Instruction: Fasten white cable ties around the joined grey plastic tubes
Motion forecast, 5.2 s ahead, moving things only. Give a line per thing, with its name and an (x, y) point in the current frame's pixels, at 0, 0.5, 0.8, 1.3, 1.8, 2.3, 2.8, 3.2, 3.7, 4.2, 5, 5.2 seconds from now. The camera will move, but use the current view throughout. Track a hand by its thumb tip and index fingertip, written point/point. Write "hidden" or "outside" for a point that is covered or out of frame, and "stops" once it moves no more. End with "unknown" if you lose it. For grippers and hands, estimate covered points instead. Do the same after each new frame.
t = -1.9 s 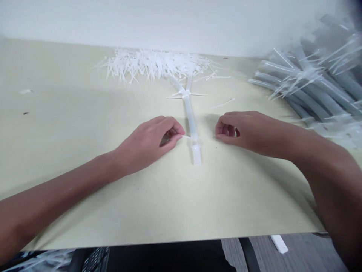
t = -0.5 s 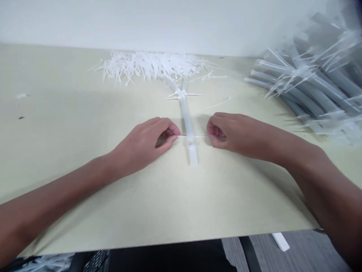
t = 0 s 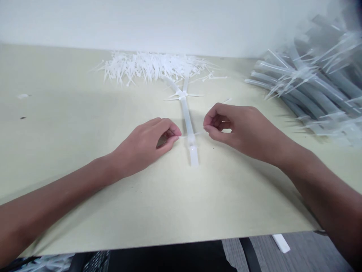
white cable tie: (192, 135) (186, 134) (185, 137) stops
left hand: (174, 138)/(176, 137) (174, 135)/(177, 134) (177, 135)/(182, 136) (177, 134)/(181, 134) (175, 133)/(180, 134) (177, 134)/(180, 134) (177, 134)/(180, 134) (175, 134)/(179, 133) (178, 133)/(180, 132) (180, 133)/(180, 133) stops
right hand: (210, 130)/(210, 130) (200, 131)/(197, 128) (199, 134)/(192, 136) (197, 128)/(190, 131) (197, 127)/(189, 130) (195, 131)/(185, 133) (196, 133)/(185, 134) (196, 133)/(185, 127) (195, 134)/(184, 122) (193, 135)/(183, 124) (190, 134)/(181, 125) (189, 134)/(180, 124)

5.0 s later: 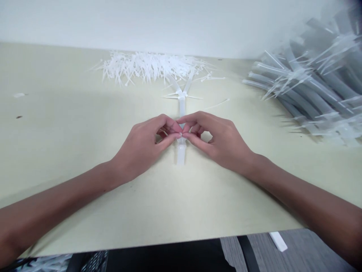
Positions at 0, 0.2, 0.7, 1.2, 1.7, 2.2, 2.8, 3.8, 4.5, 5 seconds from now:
white cable tie: (182, 138) (181, 138) (181, 137) (180, 137) (182, 137) (181, 136) (179, 134) (175, 150) (176, 147) (179, 136)
left hand: (179, 133)/(179, 134) (178, 133)/(179, 134) (176, 133)/(177, 135) (176, 134)/(176, 136) (174, 133)/(175, 135) (172, 131)/(172, 133) (166, 128)/(167, 132) (157, 143)/(166, 137) (159, 140)/(160, 141) (161, 135)/(160, 134)
right hand: (187, 134)/(178, 125) (187, 134)/(178, 125) (186, 134)/(180, 128) (186, 134)/(181, 131) (185, 133)/(186, 134) (186, 134)/(185, 134) (186, 136)/(186, 136) (199, 131)/(196, 133) (195, 139)/(180, 127) (194, 134)/(180, 127)

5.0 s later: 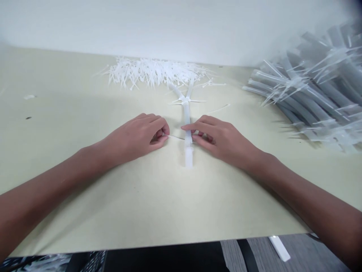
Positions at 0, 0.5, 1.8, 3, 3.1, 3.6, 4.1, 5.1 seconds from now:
left hand: (164, 138)/(164, 137) (169, 139)/(167, 140) (175, 137)/(179, 138) (176, 136)/(175, 137) (176, 136)/(175, 137) (177, 137)/(176, 137) (178, 138)/(176, 138) (180, 139)/(178, 137)
right hand: (196, 137)/(183, 130) (201, 145)/(203, 139) (198, 137)/(196, 137) (194, 135)/(185, 137) (193, 137)/(185, 138) (192, 138)/(185, 139) stops

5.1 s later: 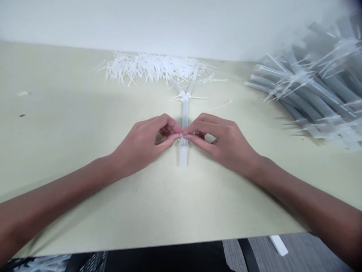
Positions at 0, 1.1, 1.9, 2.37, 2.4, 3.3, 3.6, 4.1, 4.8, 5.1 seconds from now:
right hand: (189, 137)/(184, 137) (186, 137)/(184, 136) (188, 137)/(187, 138) (189, 137)/(188, 138) (190, 137)/(188, 138) (191, 138)/(190, 138) stops

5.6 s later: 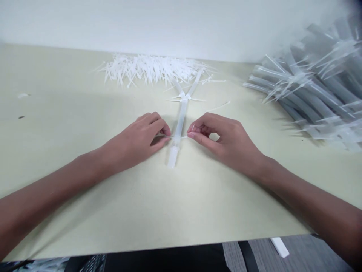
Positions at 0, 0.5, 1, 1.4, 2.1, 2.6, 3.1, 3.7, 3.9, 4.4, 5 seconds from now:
left hand: (167, 139)/(167, 138) (174, 139)/(172, 138) (174, 134)/(176, 135) (172, 132)/(176, 135) (173, 135)/(175, 134) (173, 134)/(175, 134) (175, 138)/(175, 136) stops
right hand: (192, 134)/(193, 135) (189, 137)/(185, 138) (194, 132)/(183, 132) (190, 136)/(184, 136) (188, 139)/(184, 136) (188, 139)/(185, 140) (187, 141)/(185, 142) (186, 139)/(184, 138) (187, 139)/(183, 136) (185, 139)/(184, 140) (185, 141)/(184, 140)

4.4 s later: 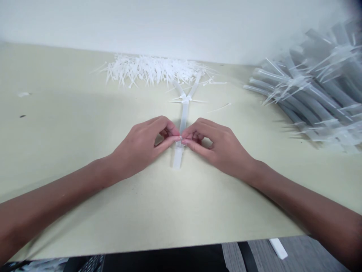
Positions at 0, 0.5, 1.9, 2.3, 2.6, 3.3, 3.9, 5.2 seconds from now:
white cable tie: (180, 140) (180, 140) (179, 140) (178, 140) (179, 142) (188, 144) (192, 143) (193, 144)
left hand: (178, 137)/(174, 137) (178, 138)/(175, 137) (174, 141)/(177, 138) (171, 137)/(172, 136) (170, 137)/(172, 137) (170, 141)/(176, 141) (173, 137)/(179, 141) (171, 140)/(178, 142)
right hand: (186, 141)/(184, 141) (186, 142)/(184, 142) (192, 142)/(182, 139) (191, 141)/(179, 137) (199, 135)/(198, 131) (207, 146)/(210, 148) (213, 146)/(214, 146) (214, 145)/(215, 147)

